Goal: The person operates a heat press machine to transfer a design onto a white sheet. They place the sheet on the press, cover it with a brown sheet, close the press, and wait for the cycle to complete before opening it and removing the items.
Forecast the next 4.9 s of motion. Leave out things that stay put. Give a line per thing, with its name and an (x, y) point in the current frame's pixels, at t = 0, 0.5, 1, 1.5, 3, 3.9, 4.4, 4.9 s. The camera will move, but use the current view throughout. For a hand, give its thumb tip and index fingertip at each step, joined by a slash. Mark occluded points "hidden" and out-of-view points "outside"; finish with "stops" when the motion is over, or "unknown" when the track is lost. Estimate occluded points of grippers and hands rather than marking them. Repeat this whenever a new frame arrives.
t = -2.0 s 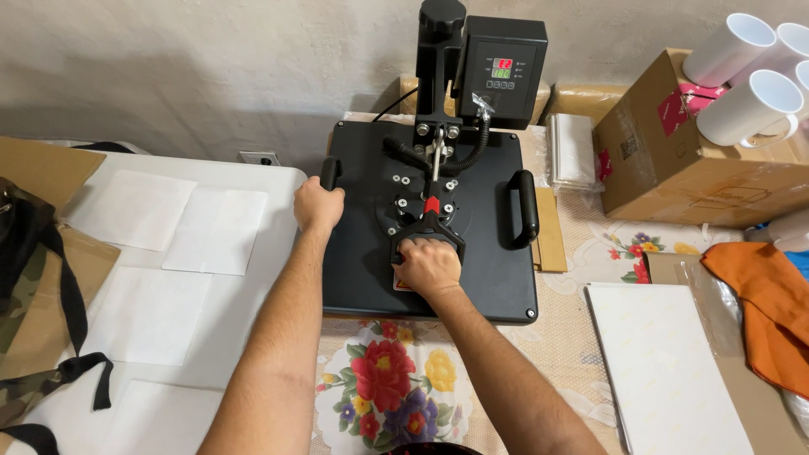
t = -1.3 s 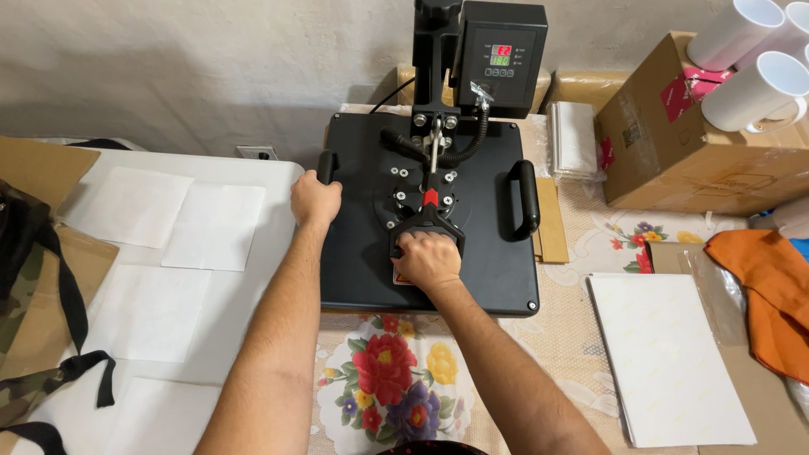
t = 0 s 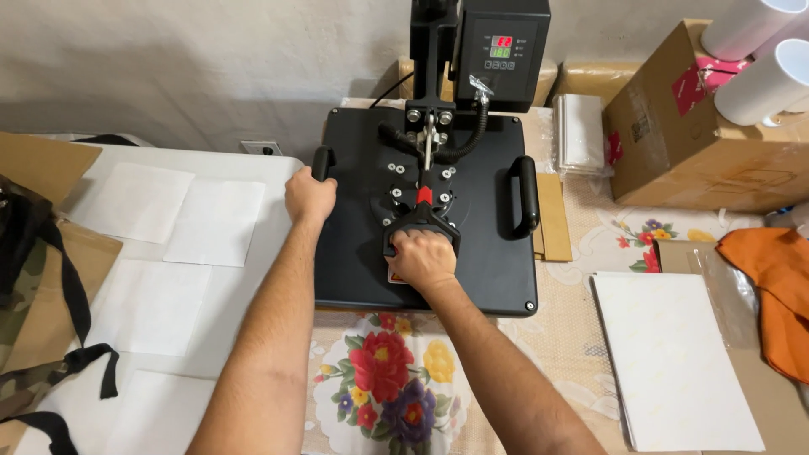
black heat press swing head with red-grip lever: (423, 202) (425, 201) (424, 202) (419, 203) (410, 194) (407, 196) (393, 183) (411, 187)
left hand: (327, 187)/(318, 181) (329, 187)/(321, 185) (328, 185)/(318, 183) (330, 182)/(327, 183) (331, 183)/(328, 181) (327, 184)/(323, 181) (319, 176)/(310, 179) (318, 172)/(316, 171)
right hand: (389, 249)/(400, 243) (377, 254)/(403, 252) (378, 253)/(404, 255) (377, 253)/(402, 258) (370, 276)/(408, 287) (386, 289)/(413, 252) (367, 10)/outside outside

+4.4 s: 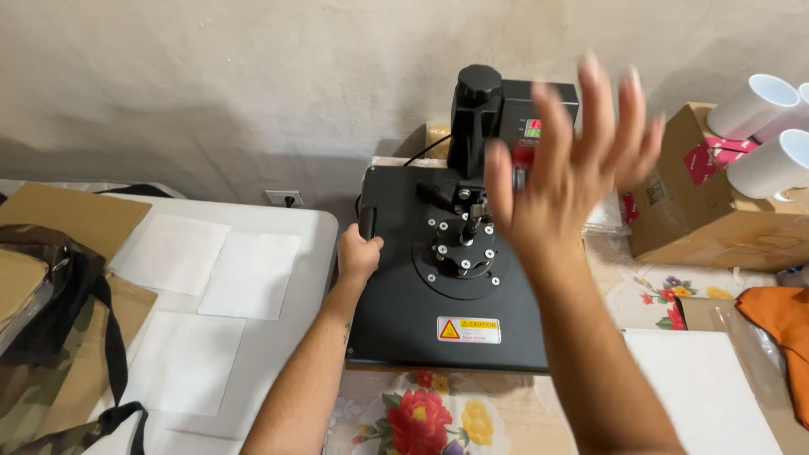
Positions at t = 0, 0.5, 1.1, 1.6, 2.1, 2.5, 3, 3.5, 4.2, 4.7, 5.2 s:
black heat press swing head with red-grip lever: (459, 255) (462, 253) (463, 255) (452, 255) (383, 216) (357, 184) (352, 159) stops
glossy brown cover sheet: hidden hidden hidden (467, 284) (467, 284) (467, 284) (467, 284) (463, 270) (462, 274) (470, 288) (516, 426)
left hand: (374, 241)/(367, 243) (376, 237)/(373, 237) (377, 236)/(367, 228) (365, 216)/(342, 200) (442, 293)/(443, 258) (370, 248)/(384, 233) (334, 215)/(344, 203) (354, 267)/(349, 268) (360, 259)/(355, 260) (356, 274)/(347, 278) outside
right hand: (497, 141)/(534, 81) (464, 26)/(483, 21) (557, 243)/(574, 208) (557, 256)/(582, 224) (463, 262)/(486, 247) (397, 245)/(414, 231) (350, 237)/(374, 216) (567, 275)/(571, 272) (553, 265)/(558, 263) (577, 269)/(578, 270) (699, 444)/(691, 438)

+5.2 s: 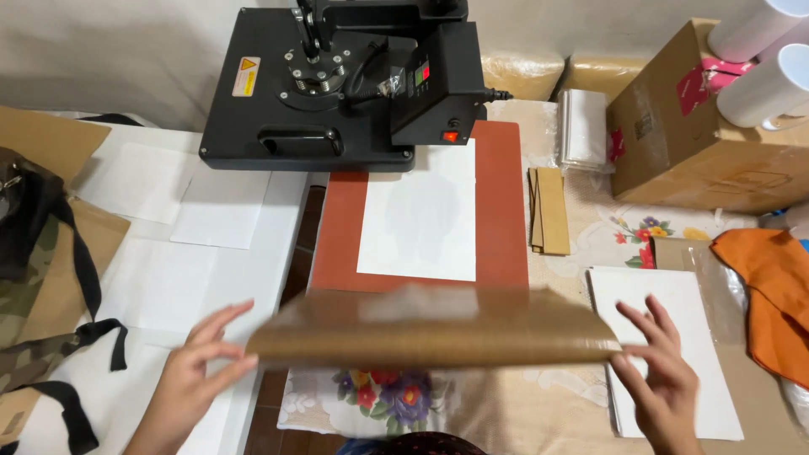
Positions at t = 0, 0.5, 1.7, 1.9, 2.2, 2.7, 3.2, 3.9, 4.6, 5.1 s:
glossy brown cover sheet: (430, 331) (424, 361) (393, 357) stops
white sheet with faint gray figure: (420, 211) (420, 211) (395, 216) (369, 222) (344, 230) (326, 244) (206, 392) (145, 449) (130, 438) (130, 438)
left hand: (255, 356)/(252, 369) (328, 311)/(324, 312) (314, 226)/(317, 231) (301, 232)/(309, 243) (285, 262)/(291, 261) (266, 303)/(267, 279) outside/(123, 438) outside (55, 443)/(56, 431) (545, 359)/(556, 342)
right hand: (611, 354)/(606, 350) (531, 322)/(524, 331) (467, 185)/(467, 192) (440, 187)/(440, 195) (410, 193)/(411, 200) (400, 319)/(403, 336) (287, 350)/(275, 343) (210, 405)/(220, 409) (239, 403)/(240, 406) (558, 336)/(554, 326)

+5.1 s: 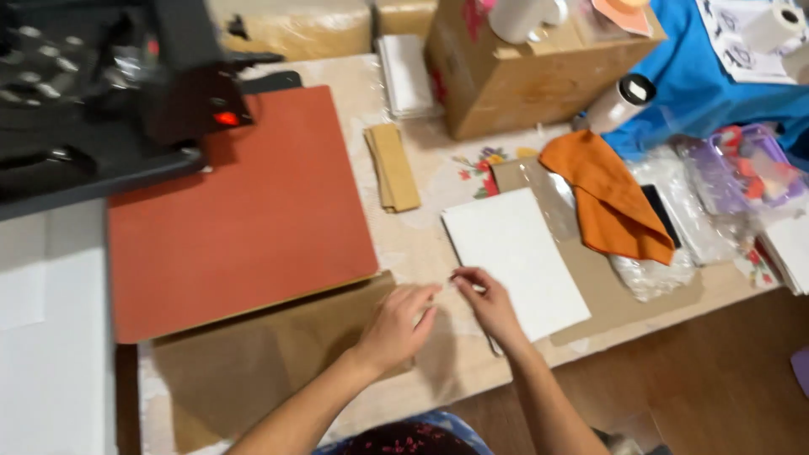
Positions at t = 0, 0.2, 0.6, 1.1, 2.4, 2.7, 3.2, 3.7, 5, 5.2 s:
white sheet with faint yellow marks: (516, 268) (516, 268) (516, 268) (531, 274) (540, 273) (571, 272) (527, 234) (320, 244) (272, 171) (271, 160)
left hand: (433, 307)/(442, 288) (482, 290)/(473, 276) (494, 276)/(480, 273) (490, 272)/(477, 269) (487, 268)/(481, 262) (484, 275)/(477, 268) (436, 225)/(468, 245) (255, 287)/(258, 271) (210, 240)/(203, 237) (195, 286)/(199, 287)
right hand: (457, 281)/(455, 271) (553, 278)/(567, 269) (566, 276)/(593, 267) (549, 276)/(572, 268) (593, 268)/(595, 268) (634, 267)/(631, 269) (610, 225)/(605, 228) (378, 231)/(381, 226) (313, 168)/(338, 146) (354, 285)/(352, 259)

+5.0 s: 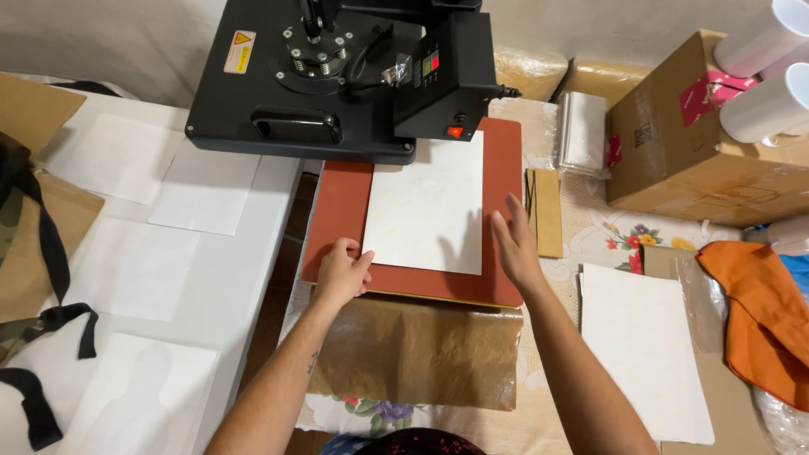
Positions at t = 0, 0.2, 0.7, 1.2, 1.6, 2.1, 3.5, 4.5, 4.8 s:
glossy brown cover sheet: (415, 351) (415, 351) (408, 346) (421, 352) (435, 345) (416, 289) (419, 258) (422, 212) (422, 213)
left hand: (371, 254)/(358, 249) (353, 294)/(355, 295) (305, 398)/(332, 355) (321, 385)/(324, 369) (278, 305)/(273, 294) (316, 254)/(309, 252) (299, 291)/(301, 286) (313, 244)/(302, 234) (310, 270)/(297, 270)
right hand: (494, 213)/(509, 195) (500, 325)/(506, 301) (488, 397)/(493, 367) (527, 383)/(519, 369) (576, 294)/(569, 288) (526, 204)/(526, 200) (541, 260)/(537, 265) (532, 222)/(537, 220) (525, 275)/(537, 280)

